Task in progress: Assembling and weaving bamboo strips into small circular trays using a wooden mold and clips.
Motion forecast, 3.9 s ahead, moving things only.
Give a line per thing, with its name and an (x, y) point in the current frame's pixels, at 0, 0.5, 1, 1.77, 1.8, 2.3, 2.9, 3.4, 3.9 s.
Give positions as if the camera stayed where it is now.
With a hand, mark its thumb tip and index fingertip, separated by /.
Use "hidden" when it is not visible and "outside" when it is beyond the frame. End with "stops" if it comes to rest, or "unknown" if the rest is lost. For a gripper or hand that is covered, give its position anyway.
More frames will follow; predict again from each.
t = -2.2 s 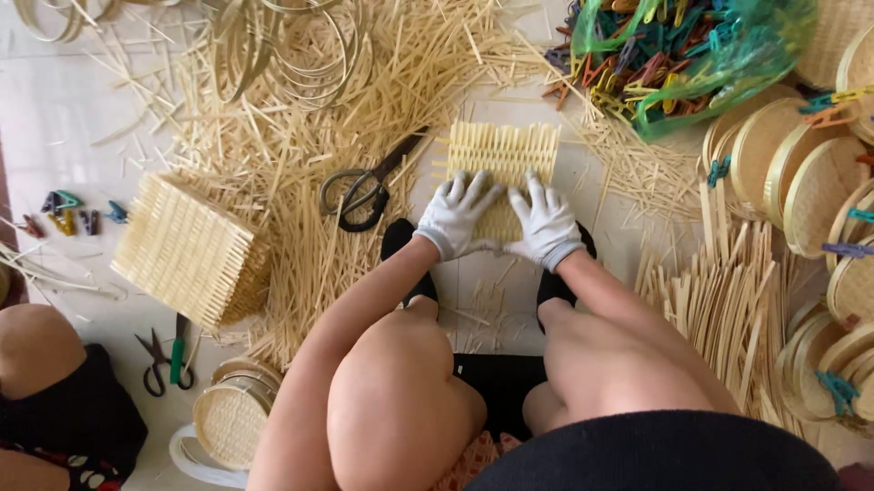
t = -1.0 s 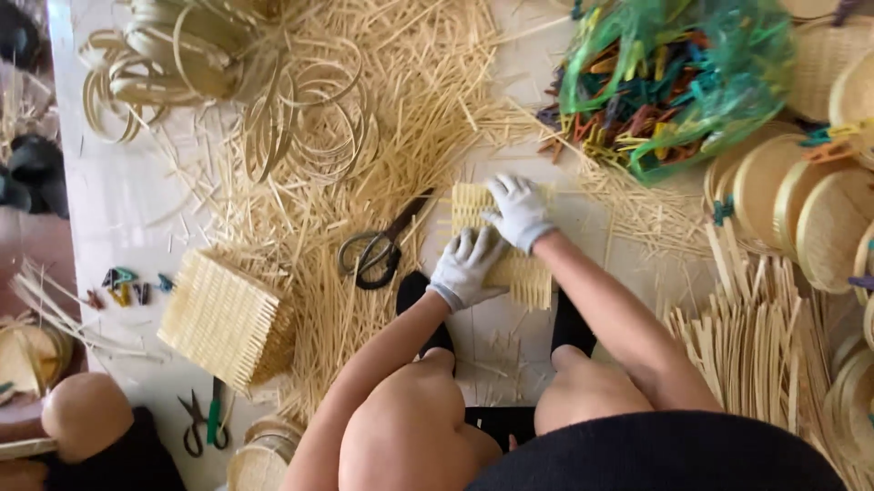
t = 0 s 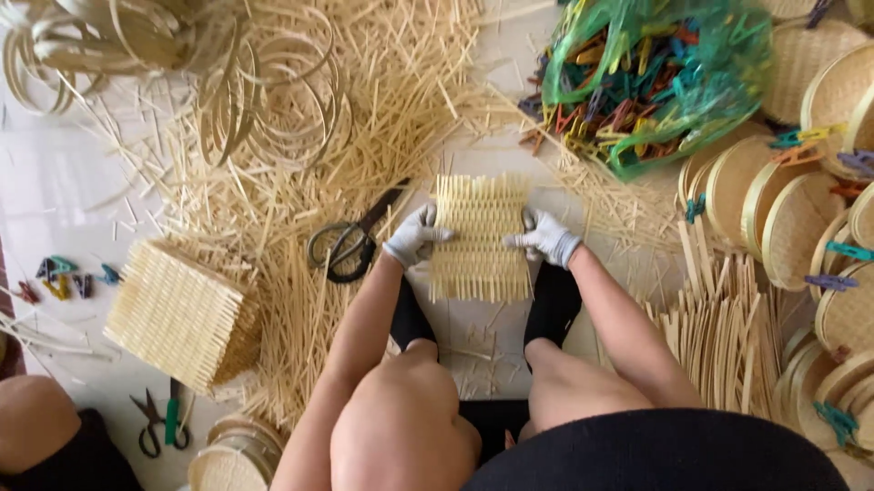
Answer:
woven bamboo mat: (481, 237) (480, 221) (484, 228) (492, 228) (492, 228) (492, 228) (487, 222) (487, 221) (490, 234)
bamboo hoop: hidden hidden (310, 109) (475, 237) (474, 234) (487, 231) (486, 222) (488, 220) (490, 235)
left hand: (450, 232)/(426, 221) (449, 221)/(434, 207) (328, 139)/(323, 137) (457, 238)/(451, 217) (444, 226)/(433, 203) (444, 222)/(441, 205) (443, 217)/(440, 201) (441, 214)/(441, 189) (447, 228)/(446, 209)
right hand: (504, 240)/(530, 223) (504, 243)/(474, 230) (484, 254)/(476, 234) (512, 218)/(506, 211) (518, 221)/(511, 213) (531, 223)/(539, 208) (524, 216)/(532, 197) (525, 215)/(530, 198) (528, 229)/(533, 210)

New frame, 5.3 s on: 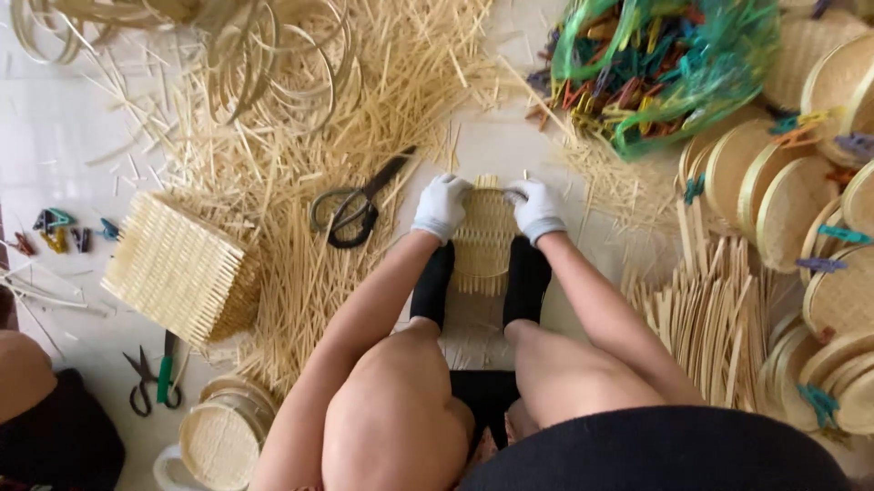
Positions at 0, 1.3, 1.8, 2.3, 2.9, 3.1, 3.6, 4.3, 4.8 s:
woven bamboo mat: (483, 235) (476, 255) (486, 243) (476, 217) (481, 247) (478, 247) (476, 253) stops
bamboo hoop: (483, 232) (476, 250) (486, 239) (487, 219) (481, 251) stops
left hand: (461, 196)/(469, 190) (462, 212)/(454, 200) (486, 275)/(492, 290) (452, 214)/(448, 223) (468, 219)/(473, 203) (465, 219)/(476, 207) (471, 212)/(469, 205) (452, 234)/(454, 222) (456, 230)/(455, 213)
right hand: (507, 196)/(506, 191) (481, 195)/(489, 184) (429, 206)/(453, 216) (507, 167)/(512, 183) (497, 216)/(491, 206) (498, 210)/(487, 203) (481, 203)/(488, 209) (483, 204)/(486, 214) (498, 199)/(500, 210)

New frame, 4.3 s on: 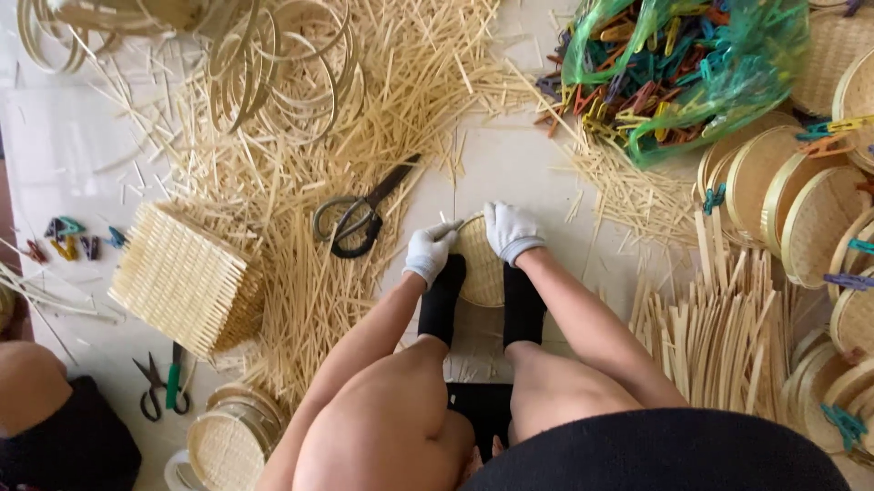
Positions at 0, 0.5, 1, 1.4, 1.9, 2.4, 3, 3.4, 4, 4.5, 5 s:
woven bamboo mat: (481, 259) (485, 257) (480, 261) (482, 263) (475, 211) (500, 205) (488, 226) (489, 218) (484, 230) (484, 230) (488, 243)
bamboo hoop: (481, 259) (485, 257) (480, 261) (482, 263) (476, 215) (500, 207) (487, 227) (490, 219) (485, 232) (485, 232) (489, 244)
round wooden mold with block handle: hidden hidden hidden hidden (471, 191) (495, 188) (488, 206) (485, 219) (480, 231) (480, 231) (484, 244)
thin bamboo strip: hidden hidden hidden hidden hidden hidden hidden hidden (484, 235) (448, 269) (448, 269)
left hand: (456, 236)/(458, 224) (459, 232)/(458, 215) (457, 230)/(461, 224) (456, 248)/(453, 228) (465, 223)/(474, 205) (485, 216)/(487, 197) (466, 233)/(470, 221) (440, 284)/(443, 273) (464, 286)/(473, 284) (418, 280)/(429, 264) (326, 337)/(299, 321)
right hand: (487, 206)/(491, 215) (503, 200)/(505, 211) (467, 214)/(473, 215) (469, 215)/(473, 216) (492, 229)/(489, 198) (521, 212)/(527, 196) (506, 238)/(511, 218) (498, 261)/(500, 259) (479, 245)/(478, 237) (493, 225)/(498, 208) (488, 265)/(484, 218)

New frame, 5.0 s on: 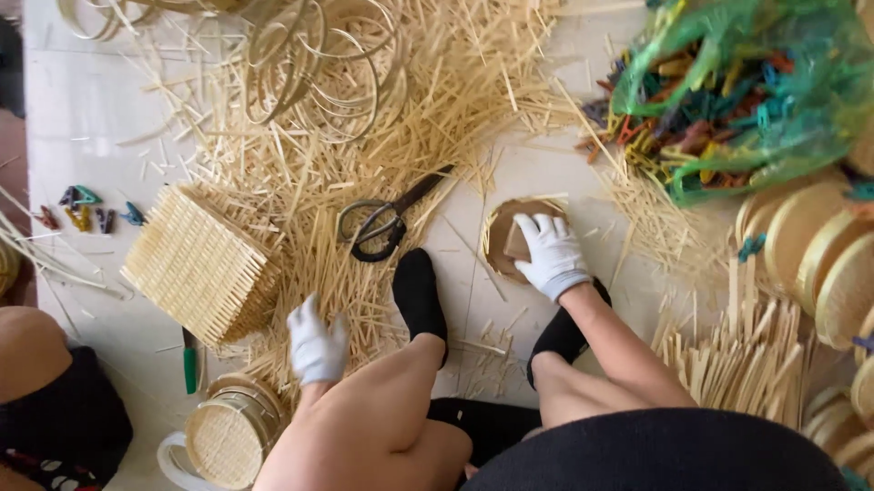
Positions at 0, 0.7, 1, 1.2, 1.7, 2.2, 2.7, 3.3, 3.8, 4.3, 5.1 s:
woven bamboo mat: (524, 239) (535, 243) (541, 233) (563, 180) (542, 241) (543, 238) stops
bamboo hoop: (524, 240) (535, 244) (538, 234) (556, 181) (542, 242) (544, 239) stops
round wooden mold with block handle: (524, 239) (535, 242) (542, 232) (573, 182) (543, 240) stops
bamboo offcut strip: hidden hidden hidden hidden hidden hidden (349, 155) (312, 252) (329, 174) hidden hidden
left hand: (347, 314)/(323, 296) (451, 273)/(446, 268) (449, 271)/(445, 268) (446, 269)/(444, 264) (441, 243)/(437, 240) (418, 220)/(419, 213) (363, 176)/(360, 171) (331, 302)/(325, 304) (358, 199)/(357, 190) (337, 164)/(337, 162) (407, 227)/(383, 214)
right hand: (517, 262)/(520, 215) (509, 259)/(528, 216) (513, 247)/(535, 197) (520, 209)/(581, 151) (515, 248)/(541, 204) (515, 248)/(542, 205) (516, 250)/(542, 207) (516, 250)/(541, 208) (515, 254)/(539, 211) (515, 254)/(539, 211) (560, 284)/(557, 261)

